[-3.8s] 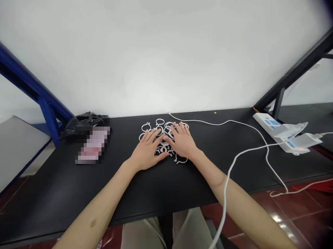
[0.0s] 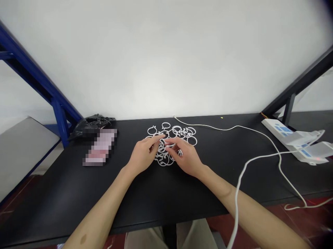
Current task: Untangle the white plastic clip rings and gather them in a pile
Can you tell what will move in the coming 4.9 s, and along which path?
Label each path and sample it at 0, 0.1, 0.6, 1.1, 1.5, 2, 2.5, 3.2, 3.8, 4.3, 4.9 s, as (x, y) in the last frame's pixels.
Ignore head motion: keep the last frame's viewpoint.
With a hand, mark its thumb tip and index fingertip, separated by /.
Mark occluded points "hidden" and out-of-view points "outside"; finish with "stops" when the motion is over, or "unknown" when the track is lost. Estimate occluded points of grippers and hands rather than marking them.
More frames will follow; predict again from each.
white plastic clip ring: (165, 142) (166, 143) (165, 148) (164, 146) (131, 137) (128, 137) stops
white plastic clip ring: hidden hidden hidden hidden hidden hidden hidden (160, 146) (162, 148) (163, 149) (130, 135)
left hand: (158, 142)/(165, 136) (159, 143)/(165, 138) (168, 152)/(169, 139) (168, 150)/(168, 139) (135, 137)/(130, 130) (151, 145)/(159, 142) (153, 145)/(161, 143) (159, 147)/(165, 139) (166, 153)/(165, 143) (169, 156)/(166, 146) (134, 136)/(129, 128)
right hand: (167, 149)/(165, 143) (167, 149)/(164, 143) (171, 144)/(167, 145) (170, 144)/(167, 142) (171, 143)/(170, 143) (166, 158)/(162, 156) (167, 157)/(160, 151) (168, 146)/(165, 145) (167, 147)/(163, 143) (169, 144)/(167, 147) (169, 146)/(167, 145)

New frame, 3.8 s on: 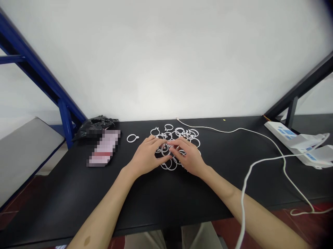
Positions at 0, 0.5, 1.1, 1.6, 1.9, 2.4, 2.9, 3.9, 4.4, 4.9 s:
white plastic clip ring: (166, 149) (167, 151) (134, 136) (133, 138) (132, 140) (131, 143) stops
white plastic clip ring: hidden hidden (166, 163) (166, 163) (169, 160) (170, 150) (170, 147) (171, 151) (145, 135) (138, 140)
white plastic clip ring: hidden hidden hidden hidden hidden hidden (166, 163) (166, 163) (166, 163) (167, 153)
left hand: (170, 155)/(168, 145) (173, 158)/(170, 148) (137, 137)/(133, 129) (142, 137)/(142, 131) (150, 136)/(151, 132) (178, 158)/(174, 149) (173, 153)/(174, 141) (173, 156)/(175, 143) (150, 137)/(148, 129) (144, 135)/(143, 129)
right hand: (172, 148)/(167, 145) (174, 145)/(171, 149) (172, 147)/(171, 146) (169, 158)/(169, 158) (169, 154)/(169, 155) (174, 145)/(174, 145) (174, 145)/(172, 145) (173, 146)/(173, 150) (167, 157)/(168, 151) (166, 159)/(170, 159)

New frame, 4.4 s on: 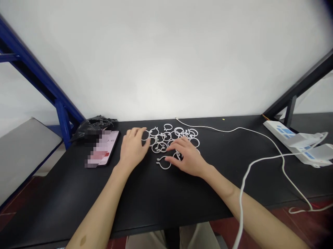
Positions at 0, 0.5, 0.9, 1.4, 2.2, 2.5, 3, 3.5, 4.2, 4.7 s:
white plastic clip ring: (144, 136) (137, 140) stops
white plastic clip ring: (165, 163) (166, 153) (171, 143) (166, 144) (169, 153) (170, 151) (171, 153) (160, 144) (140, 146) (126, 147)
left hand: (149, 138)/(147, 129) (143, 135)/(142, 129) (168, 147)/(169, 150) (162, 142)/(165, 144) (173, 158)/(174, 144) (174, 156)/(173, 145) (174, 158)/(172, 146) (166, 147)/(164, 137) (136, 137)/(133, 132) (159, 144)/(158, 144)
right hand: (166, 158)/(168, 152) (166, 159)/(169, 160) (170, 150)/(174, 149) (170, 151)/(172, 144) (169, 149)/(172, 151) (171, 149)/(170, 147) (172, 148)/(171, 152) (174, 145)/(172, 140) (163, 161)/(164, 156) (164, 161)/(163, 155)

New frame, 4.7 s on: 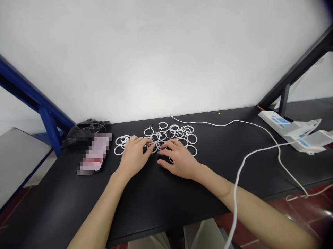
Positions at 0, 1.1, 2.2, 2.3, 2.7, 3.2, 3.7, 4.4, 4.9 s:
white plastic clip ring: (154, 147) (160, 139) (164, 153) (163, 153) (130, 135) (126, 138) (121, 139) stops
white plastic clip ring: hidden hidden hidden hidden hidden (177, 153) (175, 145) (163, 144) (159, 147)
left hand: (154, 144)/(153, 144) (155, 142)/(158, 143) (168, 157)/(167, 147) (168, 157)/(167, 148) (134, 137)/(131, 127) (129, 140)/(124, 132) (153, 142)/(154, 136) (162, 146)/(164, 148) (159, 142)/(161, 143)
right hand: (159, 161)/(158, 154) (166, 148)/(161, 136) (167, 144)/(168, 149) (166, 145)/(167, 148) (174, 137)/(174, 140) (178, 150)/(173, 153) (176, 140)/(173, 141) (169, 143)/(166, 143) (165, 150)/(162, 144)

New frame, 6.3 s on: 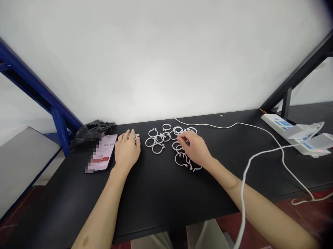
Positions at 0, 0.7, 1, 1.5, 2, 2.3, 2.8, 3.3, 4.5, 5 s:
white plastic clip ring: (181, 159) (181, 158) (169, 146) (166, 148) (167, 151) (168, 152) (136, 137) (133, 145) stops
white plastic clip ring: (158, 148) (158, 148) (158, 148) (158, 148) (158, 148) (158, 148) (158, 148) (161, 152) (167, 149) (167, 148)
left hand: (138, 138)/(134, 130) (141, 137)/(136, 127) (169, 153)/(169, 138) (168, 153)/(169, 142) (171, 156)/(169, 145) (171, 157)/(169, 147) (140, 140)/(137, 131) (161, 153)/(165, 153) (168, 153)/(170, 154) (169, 154)/(168, 156)
right hand: (179, 138)/(179, 141) (179, 145)/(177, 147) (174, 147)/(171, 149) (170, 152)/(167, 142) (171, 148)/(169, 150) (172, 148)/(169, 151) (162, 161)/(162, 152) (170, 154)/(164, 156) (172, 145)/(169, 146) (171, 146)/(168, 146)

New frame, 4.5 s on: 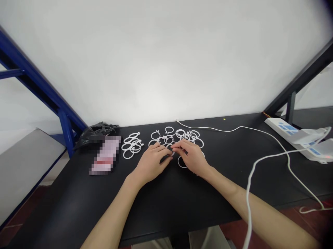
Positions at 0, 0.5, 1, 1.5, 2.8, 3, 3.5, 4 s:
white plastic clip ring: (171, 152) (170, 151) (128, 143) hidden (129, 139) stops
white plastic clip ring: (153, 144) (153, 144) (153, 144) (154, 145) (166, 157) (167, 156) (169, 155) (166, 149)
left hand: (171, 156)/(173, 157) (171, 157)/(171, 159) (133, 142)/(130, 146) (156, 147)/(155, 145) (166, 146)/(165, 157) (167, 146)/(166, 156) (167, 148)/(169, 153) (168, 153)/(169, 142)
right hand: (175, 148)/(172, 149) (174, 149)/(171, 149) (175, 148)/(172, 149) (174, 150)/(172, 151) (170, 157)/(167, 154) (171, 154)/(169, 154) (175, 150)/(172, 154) (173, 150)/(170, 144)

